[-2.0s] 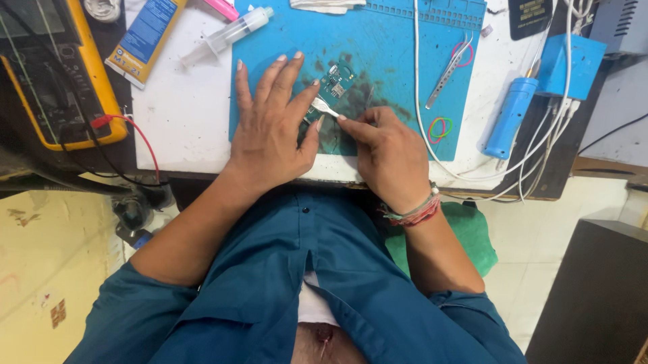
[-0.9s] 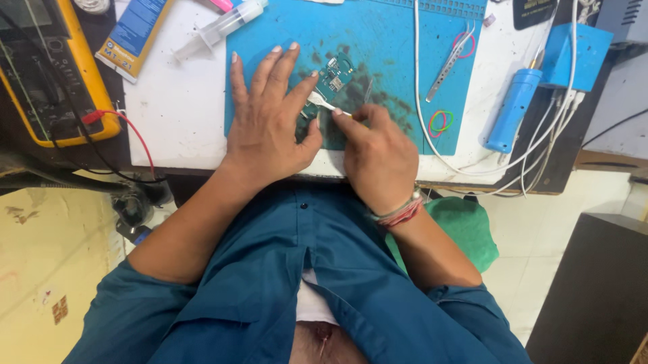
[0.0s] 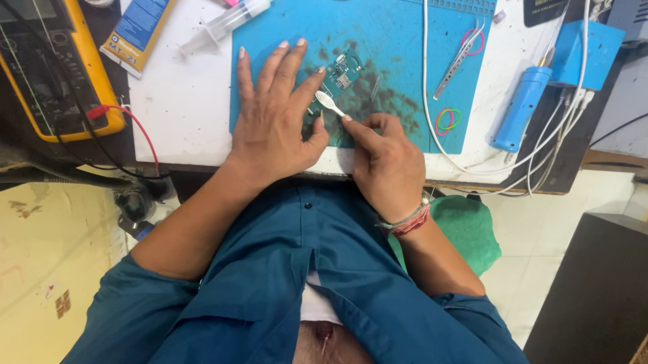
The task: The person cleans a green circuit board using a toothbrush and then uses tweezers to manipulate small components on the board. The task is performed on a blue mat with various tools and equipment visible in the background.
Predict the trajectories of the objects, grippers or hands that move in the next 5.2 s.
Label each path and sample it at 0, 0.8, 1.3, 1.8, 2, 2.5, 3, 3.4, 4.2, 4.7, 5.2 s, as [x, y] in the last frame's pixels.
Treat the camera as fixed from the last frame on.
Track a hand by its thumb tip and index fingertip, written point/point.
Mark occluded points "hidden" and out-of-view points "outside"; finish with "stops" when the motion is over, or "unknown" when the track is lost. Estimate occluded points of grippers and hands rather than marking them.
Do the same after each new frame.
green circuit board: [331, 83] [332, 81] [331, 83] [329, 82] [330, 83] [336, 93] [335, 94] [331, 97] [329, 90] [327, 94] [326, 95]
yellow and white toothbrush: [343, 116] [344, 110] [338, 119] [371, 107] [375, 112] [349, 109] [347, 111] [417, 63] [431, 49] stops
metal tweezers: [458, 61] [458, 61] [458, 61] [458, 61] [458, 61] [458, 61] [458, 61] [458, 61] [490, 41] [412, 111] [349, 136]
left hand: [320, 124]/[318, 74] [320, 125]/[318, 73] [318, 127]/[316, 73] [316, 126]/[316, 71] [319, 119]/[304, 79] [314, 125]/[315, 87] [313, 126]/[313, 86] [316, 124]/[313, 78] [317, 121]/[307, 86] [316, 122]/[303, 88] [316, 123]/[302, 89]
right hand: [362, 144]/[345, 120] [363, 139]/[343, 115] [356, 149]/[338, 125] [380, 123]/[377, 103] [377, 121]/[379, 99] [369, 119]/[354, 106] [365, 118]/[350, 109] [423, 75]/[424, 64] [481, 42]/[489, 51] [396, 99]/[406, 93] [343, 131]/[343, 117]

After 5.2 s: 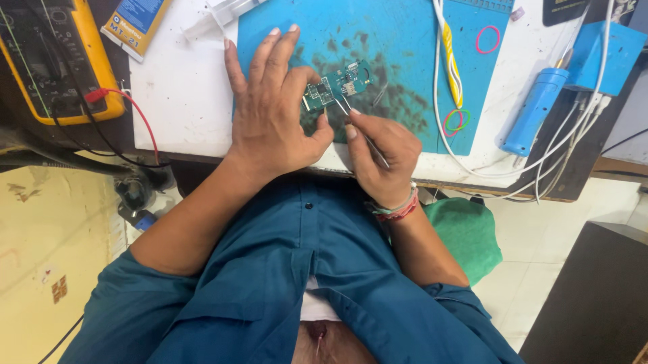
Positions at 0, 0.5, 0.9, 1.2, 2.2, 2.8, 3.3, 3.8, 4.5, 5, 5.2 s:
green circuit board: [335, 88] [336, 87] [335, 88] [336, 88] [335, 88] [334, 87] [335, 86] [339, 76] [339, 76] [346, 69] [353, 68]
metal tweezers: [362, 134] [357, 134] [357, 135] [360, 132] [354, 130] [352, 132] [351, 134] [362, 139] [399, 131] [407, 127] [425, 111]
left hand: [323, 117]/[310, 81] [322, 118]/[311, 82] [322, 118]/[311, 83] [323, 120]/[310, 82] [322, 119]/[310, 83] [323, 118]/[311, 83] [322, 116]/[309, 80] [331, 118]/[335, 90] [332, 150]/[321, 150] [326, 98]/[319, 57] [330, 95]/[326, 56]
right hand: [352, 127]/[352, 113] [347, 132]/[349, 121] [348, 132]/[351, 121] [352, 128]/[353, 119] [347, 129]/[349, 118] [344, 131]/[344, 118] [344, 134]/[343, 120] [350, 128]/[353, 124] [372, 114]/[380, 104] [373, 105]/[385, 89] [389, 90]/[399, 66]

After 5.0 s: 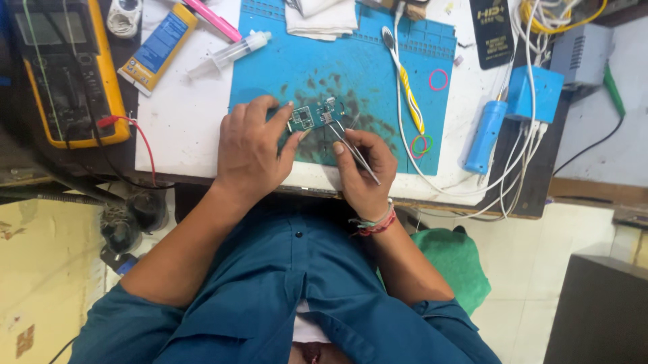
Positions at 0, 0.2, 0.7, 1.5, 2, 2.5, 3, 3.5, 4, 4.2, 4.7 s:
green circuit board: [316, 115] [322, 114] [325, 84] [321, 68] [323, 61] [321, 63] [323, 64] stops
metal tweezers: [354, 152] [368, 137] [375, 59] [360, 45] [365, 41] [362, 44] [364, 46] stops
left hand: [299, 138]/[292, 105] [302, 135]/[297, 104] [298, 75]/[297, 62] [309, 45]/[308, 44] [302, 35]/[301, 33] [307, 46]/[305, 38] stops
right hand: [338, 142]/[347, 129] [350, 130]/[357, 111] [352, 52]/[348, 36] [331, 55]/[334, 51] [337, 53]/[339, 49] [336, 56]/[337, 51] [337, 57]/[339, 54] stops

